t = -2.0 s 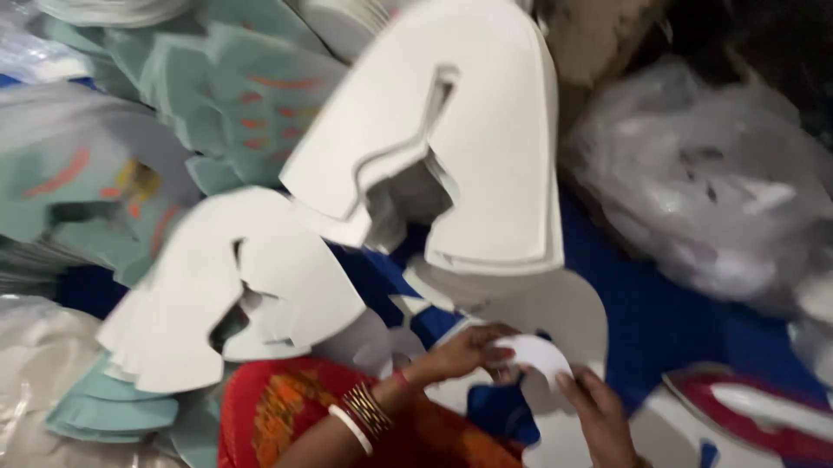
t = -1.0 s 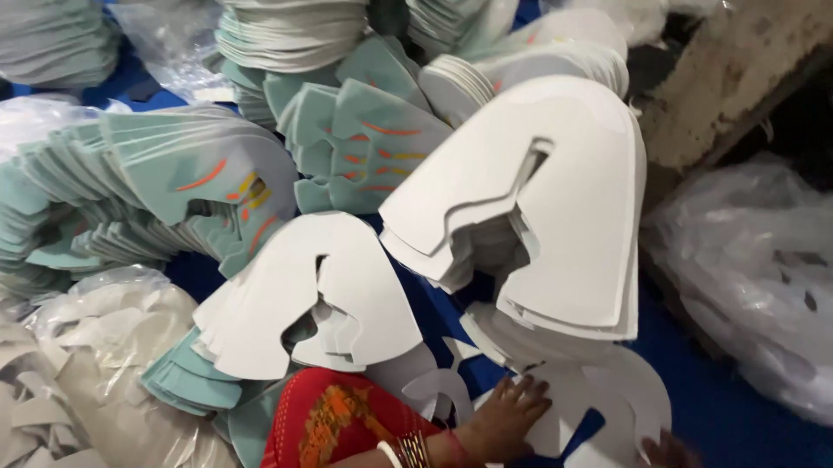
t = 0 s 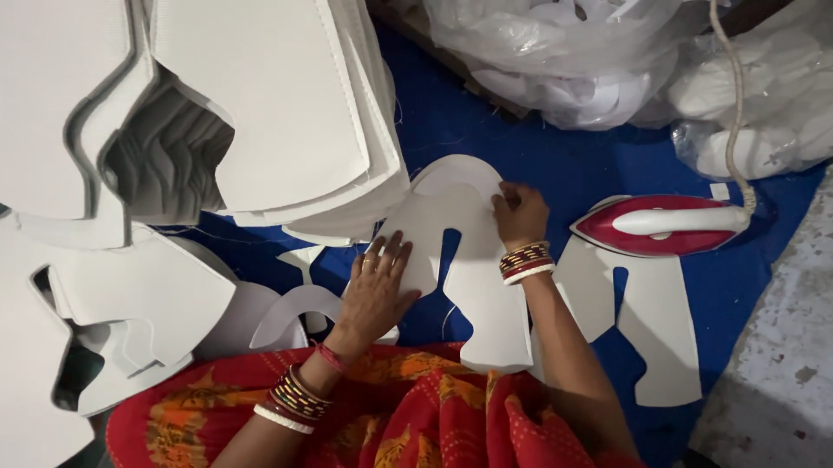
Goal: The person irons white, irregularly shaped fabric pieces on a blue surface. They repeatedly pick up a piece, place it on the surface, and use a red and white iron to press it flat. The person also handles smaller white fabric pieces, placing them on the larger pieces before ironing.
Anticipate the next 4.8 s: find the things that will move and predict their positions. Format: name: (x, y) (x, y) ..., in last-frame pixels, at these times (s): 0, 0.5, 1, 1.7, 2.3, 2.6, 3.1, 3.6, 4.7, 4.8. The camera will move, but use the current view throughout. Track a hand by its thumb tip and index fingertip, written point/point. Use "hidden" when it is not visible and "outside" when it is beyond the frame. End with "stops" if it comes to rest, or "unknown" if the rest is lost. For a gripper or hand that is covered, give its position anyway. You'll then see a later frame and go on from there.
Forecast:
red and white iron: (661, 225) (661, 225) (647, 225) (635, 235) (637, 234) (660, 217) (671, 232) (662, 225) (647, 267) (665, 232)
right hand: (495, 195)/(501, 187) (496, 196)/(504, 187) (643, 201)/(660, 203) (631, 213)/(664, 215) (633, 222)/(662, 219) (663, 187)/(691, 203) (682, 200)/(710, 211) (667, 194)/(692, 208) (640, 253)/(659, 243) (657, 227)/(677, 227)

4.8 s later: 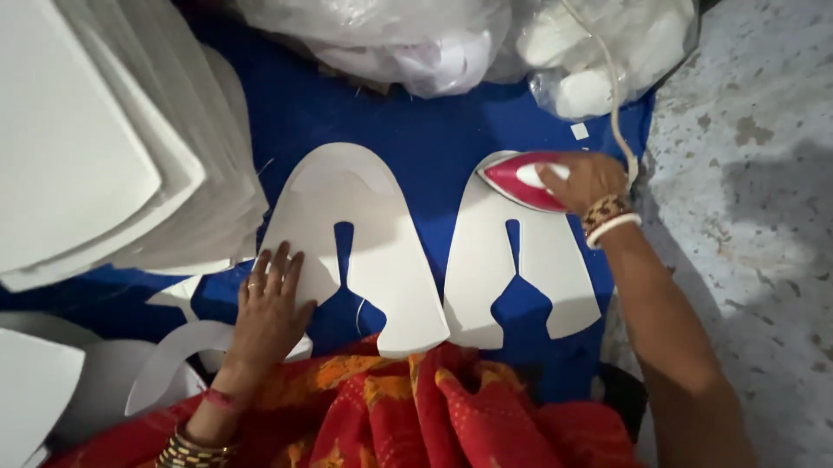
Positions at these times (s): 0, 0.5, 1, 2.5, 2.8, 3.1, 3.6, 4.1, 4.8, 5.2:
red and white iron: (540, 179) (534, 204) (364, 178) stops
large white U-shaped fabric piece: (526, 238) (526, 238) (526, 238) hidden outside (75, 189) stops
large white U-shaped fabric piece: (29, 380) (29, 380) (29, 380) (29, 380) (29, 380) outside outside (420, 179) (542, 233) (546, 244)
small curved white fabric strip: (180, 341) (180, 341) (180, 341) (180, 341) (180, 341) (180, 341) (180, 341) (181, 352) (183, 367) (238, 340)
left hand: (313, 306)/(297, 256) (313, 307)/(295, 255) (309, 307)/(291, 257) (267, 306)/(255, 292) (12, 332)/(26, 332) outside unknown
right hand: (531, 177)/(549, 172) (523, 192)/(541, 190) (344, 155)/(380, 157) unknown

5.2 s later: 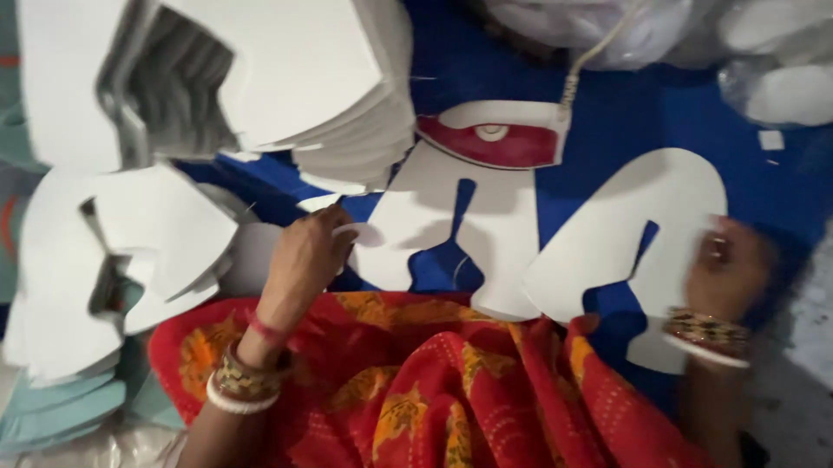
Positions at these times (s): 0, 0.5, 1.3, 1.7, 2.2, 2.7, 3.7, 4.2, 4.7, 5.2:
red and white iron: (495, 135) (495, 135) (495, 135) (495, 135) (495, 135) (495, 135) (495, 135) (495, 135) (495, 135) (474, 127)
large white U-shaped fabric piece: (664, 241) (701, 252) (655, 220) (647, 220) (649, 233) stops
small curved white fabric strip: (354, 234) (488, 245) (644, 157) (636, 152) stops
left hand: (353, 237)/(347, 228) (481, 268)/(483, 248) (552, 308)/(564, 261) (552, 305)/(565, 258) (555, 304)/(567, 257) (557, 304)/(569, 258) (559, 302)/(573, 257) (556, 305)/(568, 264) (431, 284)/(434, 229) (421, 265)/(414, 214)
right hand: (703, 244)/(706, 230) (511, 291)/(521, 268) (682, 169)/(682, 165) (664, 154)/(669, 150) (667, 149)/(672, 145) (664, 146)/(666, 143) (590, 185)/(621, 154) (591, 184)/(618, 151) (587, 175)/(613, 141) (457, 106)/(494, 105)

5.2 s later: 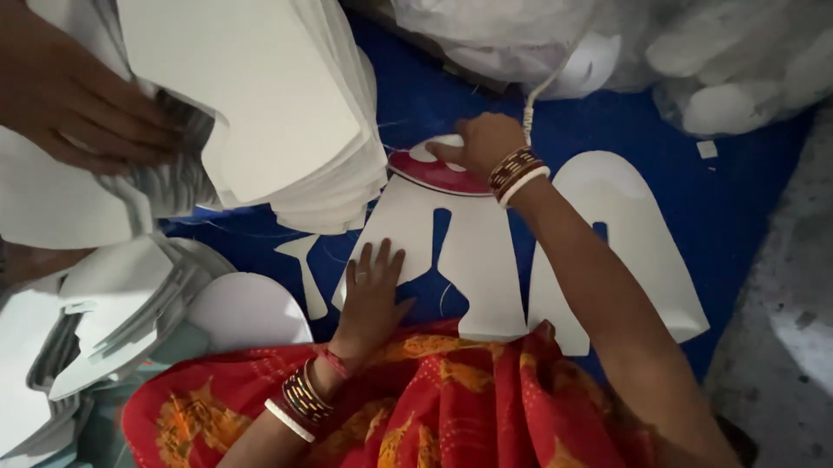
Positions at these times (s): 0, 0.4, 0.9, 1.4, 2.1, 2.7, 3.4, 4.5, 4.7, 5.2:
red and white iron: (449, 165) (455, 161) (459, 161) (459, 173) (473, 157) (468, 153) (417, 181) (425, 174) (438, 164) (460, 150)
left hand: (411, 301)/(400, 252) (412, 300)/(399, 251) (409, 299)/(399, 252) (409, 294)/(400, 251) (408, 291)/(399, 252) (404, 290)/(401, 250) (399, 285)/(399, 253) (391, 283)/(396, 255) stops
right hand: (432, 148)/(466, 144) (419, 162)/(460, 151) (421, 158)/(463, 151) (427, 163)/(470, 160) (451, 136)/(492, 149) (446, 129)/(488, 139) (391, 171)/(431, 152) (398, 165)/(439, 148) (409, 152)/(451, 146) (431, 139)/(477, 132)

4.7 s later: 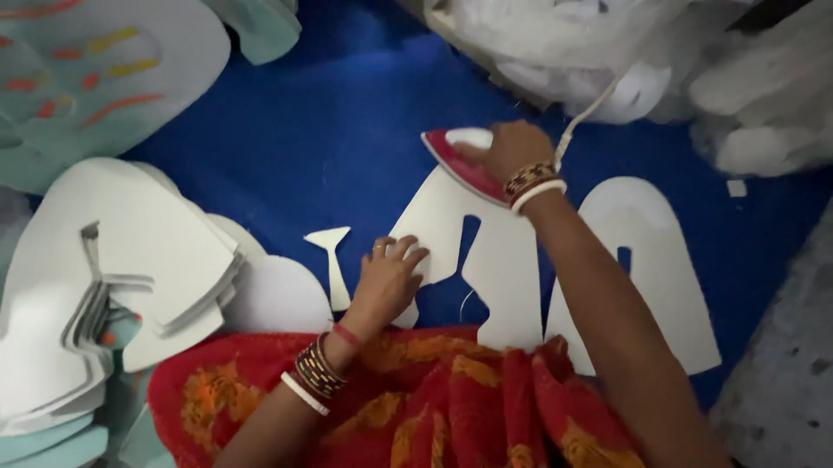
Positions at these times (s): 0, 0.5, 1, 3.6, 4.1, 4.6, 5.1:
red and white iron: (479, 162) (501, 152) (498, 213) (628, 209) (654, 213) stops
large white U-shaped fabric piece: (115, 241) (115, 241) (115, 241) (120, 274) (390, 228) (507, 240) (498, 238)
left hand: (418, 278)/(427, 249) (415, 273)/(426, 244) (418, 274)/(401, 229) (175, 228)/(111, 229) (452, 275)/(437, 245) (431, 306)/(407, 236) (430, 274)/(403, 253)
right hand: (452, 148)/(493, 146) (476, 137)/(520, 135) (507, 185)/(526, 200) (623, 212)/(628, 210) (482, 283)/(503, 231) (523, 268)/(551, 239) (638, 65)/(637, 66)

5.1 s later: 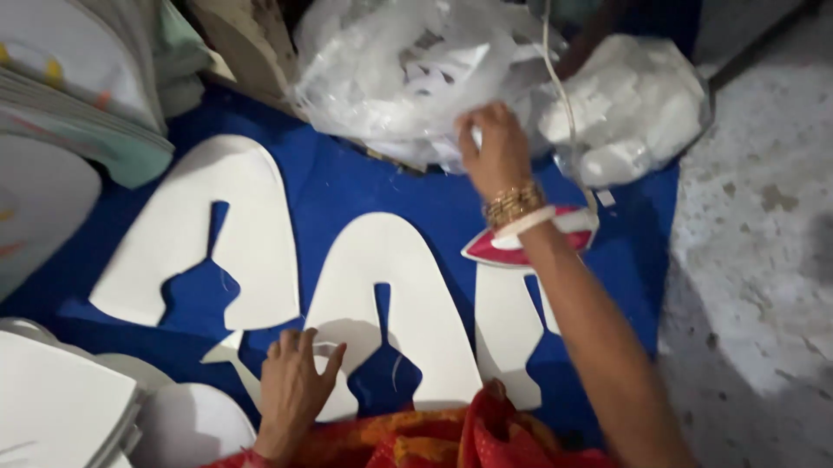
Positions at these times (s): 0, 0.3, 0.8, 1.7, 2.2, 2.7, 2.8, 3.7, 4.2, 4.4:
small curved white fabric strip: hidden (505, 49) (515, 65) (289, 276) (281, 281) (288, 304) (286, 303) (308, 310) (304, 320) (311, 322)
left hand: (341, 349)/(311, 336) (324, 343)/(316, 330) (325, 344)/(322, 327) (308, 325)/(301, 305) (299, 322)/(276, 302) (293, 321)/(283, 302) (294, 325)/(293, 311) (307, 320)/(316, 312) (306, 329)/(314, 324) (309, 329)/(321, 324)
right hand: (462, 126)/(463, 127) (467, 76)/(452, 63) (492, 82)/(502, 56) (309, 266)/(320, 247) (291, 288)/(303, 271) (307, 299)/(295, 287) (307, 318)/(296, 299) (324, 326)/(314, 305) (316, 335)/(307, 319) (321, 336)/(315, 319)

